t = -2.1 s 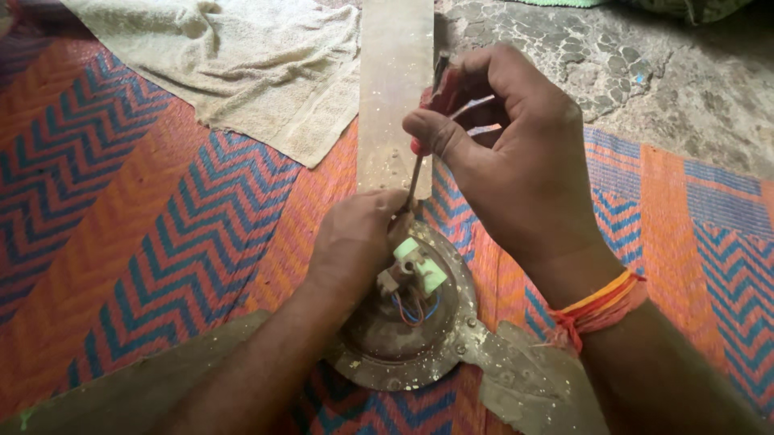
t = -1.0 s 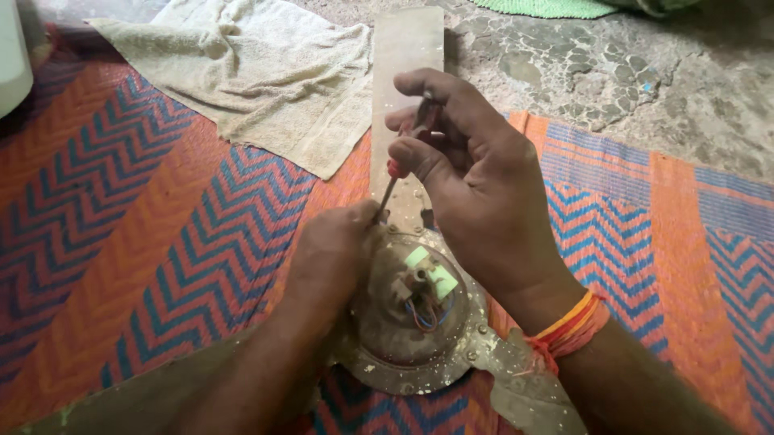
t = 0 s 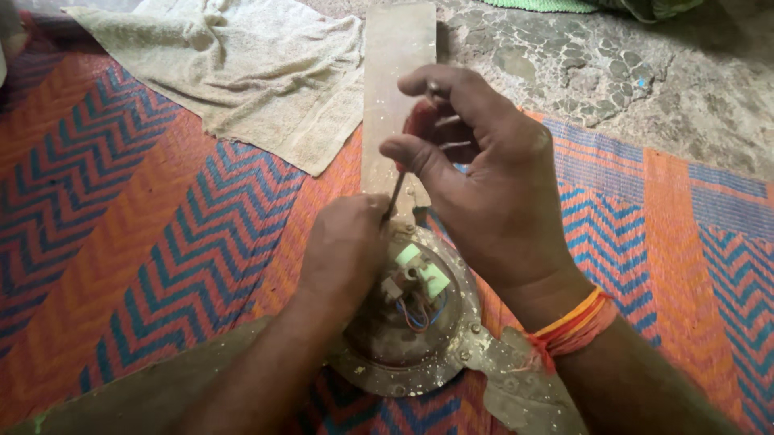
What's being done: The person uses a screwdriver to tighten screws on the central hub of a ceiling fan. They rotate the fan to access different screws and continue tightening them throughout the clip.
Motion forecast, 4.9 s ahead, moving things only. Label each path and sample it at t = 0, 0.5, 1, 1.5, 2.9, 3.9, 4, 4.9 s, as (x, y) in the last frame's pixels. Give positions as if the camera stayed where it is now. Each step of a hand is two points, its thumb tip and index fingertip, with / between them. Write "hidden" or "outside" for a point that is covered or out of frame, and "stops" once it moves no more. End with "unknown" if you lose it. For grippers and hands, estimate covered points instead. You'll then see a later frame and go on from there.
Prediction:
red-handled screwdriver: (409, 147) (410, 146) (416, 145) (405, 141) (402, 154) (351, 192) (345, 179) (321, 293)
left hand: (392, 214)/(387, 214) (386, 219)/(391, 212) (389, 219)/(387, 216) (388, 215)/(387, 220) (383, 217)/(387, 215) (382, 230)/(371, 227) (360, 222)/(359, 219) (307, 323)/(311, 315)
right hand: (382, 145)/(405, 84) (399, 135)/(407, 64) (418, 117)/(423, 67) (406, 126)/(414, 79) (385, 126)/(396, 107) (331, 182)/(325, 149) (318, 166)/(319, 127) (320, 275)/(312, 208)

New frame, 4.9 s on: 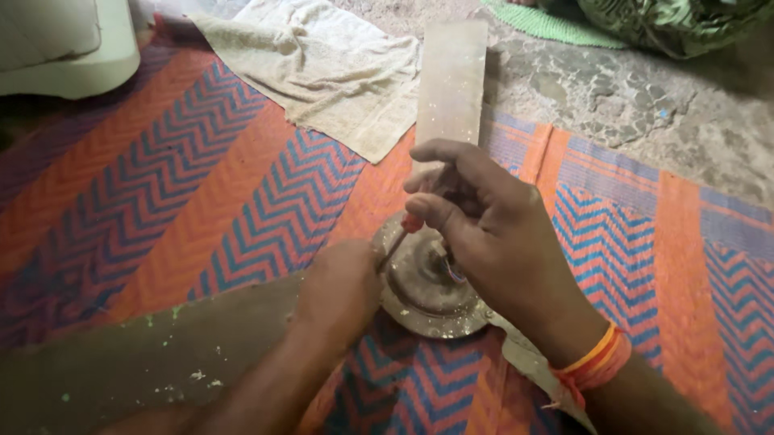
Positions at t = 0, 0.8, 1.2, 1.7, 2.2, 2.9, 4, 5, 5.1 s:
red-handled screwdriver: (415, 219) (407, 217) (409, 217) (397, 221) (406, 220) (403, 225) (400, 225) (403, 221) (401, 218)
left hand: (374, 268)/(375, 264) (389, 277)/(384, 267) (386, 277)/(374, 271) (384, 281)/(376, 275) (384, 287)/(384, 272) (390, 284)/(376, 285) stops
right hand: (417, 205)/(416, 158) (404, 217)/(400, 138) (388, 224)/(392, 170) (381, 224)/(379, 184) (393, 215)/(394, 149) (386, 218)/(396, 165) (391, 221)/(401, 172) (404, 209)/(409, 185) (400, 214)/(409, 185)

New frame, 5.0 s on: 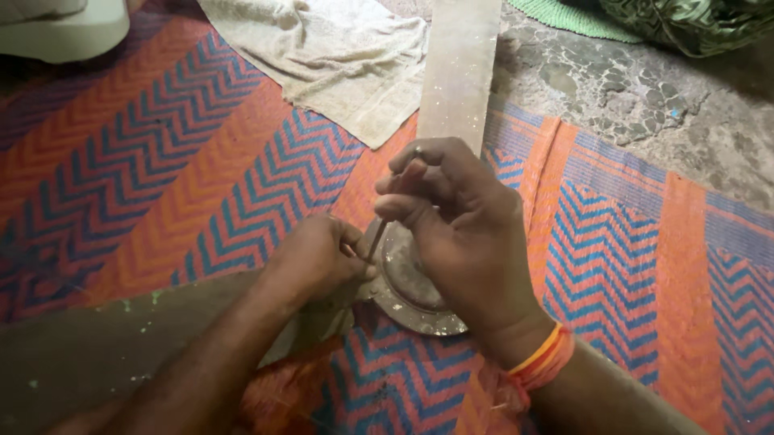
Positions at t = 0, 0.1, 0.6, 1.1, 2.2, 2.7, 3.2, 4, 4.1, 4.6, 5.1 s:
red-handled screwdriver: (393, 203) (392, 200) (395, 207) (394, 216) (379, 216) (385, 232) (400, 228) (407, 229) (407, 226) (412, 224) (489, 197)
left hand: (371, 272)/(364, 263) (371, 271)/(363, 264) (372, 290)/(372, 282) (379, 287)/(368, 279) (383, 291)/(373, 274) (370, 294)/(363, 288) (380, 303)/(371, 281) (377, 300)/(372, 287) (377, 300)/(374, 287) (375, 305)/(369, 290) (442, 285)/(441, 265)
right hand: (395, 191)/(402, 164) (391, 195)/(402, 164) (387, 200)/(398, 168) (389, 220)/(395, 187) (376, 233)/(374, 175) (404, 231)/(376, 196) (416, 222)/(397, 190) (428, 213)/(395, 180) (420, 211)/(395, 179) (409, 203)/(398, 174) (476, 175)/(465, 115)

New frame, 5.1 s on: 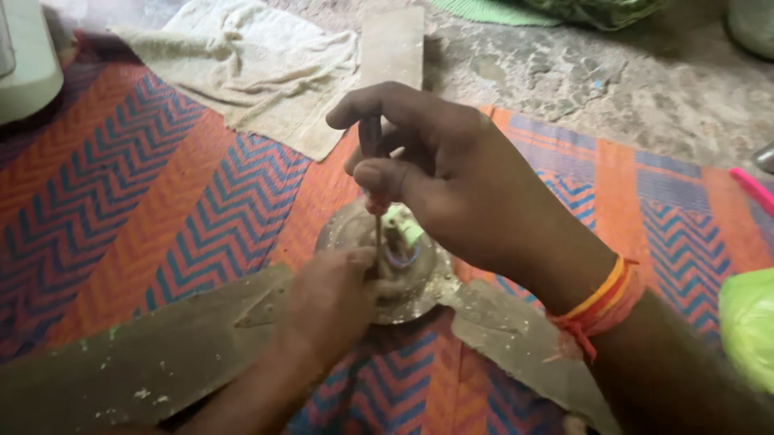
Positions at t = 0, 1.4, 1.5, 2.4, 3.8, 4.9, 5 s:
red-handled screwdriver: (376, 193) (462, 216) (461, 217) (461, 224) (472, 197) (468, 197) (466, 200)
left hand: (384, 283)/(383, 264) (444, 284)/(433, 271) (443, 283)/(434, 272) (442, 289)/(439, 274) (447, 262)/(446, 250) (445, 262)/(445, 257) (447, 261)/(447, 258)
right hand: (360, 176)/(338, 125) (446, 203)/(443, 174) (446, 205)/(442, 179) (455, 215)/(446, 192) (457, 190)/(464, 150) (455, 182)/(459, 156) (457, 185)/(451, 157)

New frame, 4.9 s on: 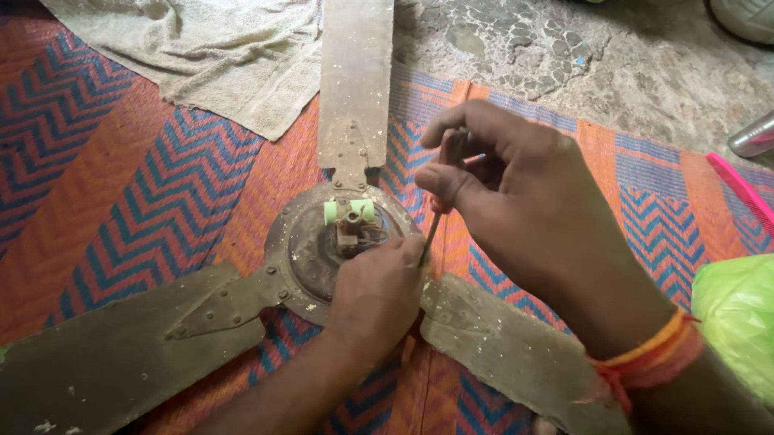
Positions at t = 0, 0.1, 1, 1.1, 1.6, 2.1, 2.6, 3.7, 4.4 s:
red-handled screwdriver: (441, 197) (440, 201) (449, 203) (453, 201) (453, 204) (464, 209) (440, 206) (432, 197) (439, 182)
left hand: (416, 263)/(416, 258) (418, 262)/(418, 259) (418, 263)/(420, 257) (422, 265)/(420, 262) (429, 264)/(420, 264) (430, 270)/(420, 266) (424, 264)/(417, 264) (422, 270)/(420, 262) (429, 271)/(422, 258)
right hand: (427, 179)/(432, 149) (429, 183)/(423, 150) (430, 163)/(441, 154) (438, 153)/(444, 156) (481, 123)/(452, 151) (468, 113)/(487, 169) (421, 124)/(436, 176) (428, 174)/(407, 138) (442, 141)/(418, 112)

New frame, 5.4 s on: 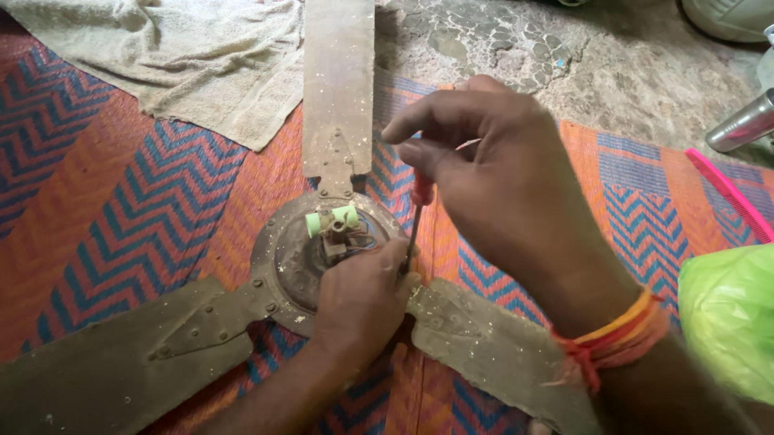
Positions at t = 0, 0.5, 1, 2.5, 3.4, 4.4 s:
right hand: (400, 149)/(386, 131) (403, 153)/(390, 134) (402, 181)/(382, 153) (403, 178)/(432, 156) (421, 181)/(415, 167) (420, 182)/(413, 157)

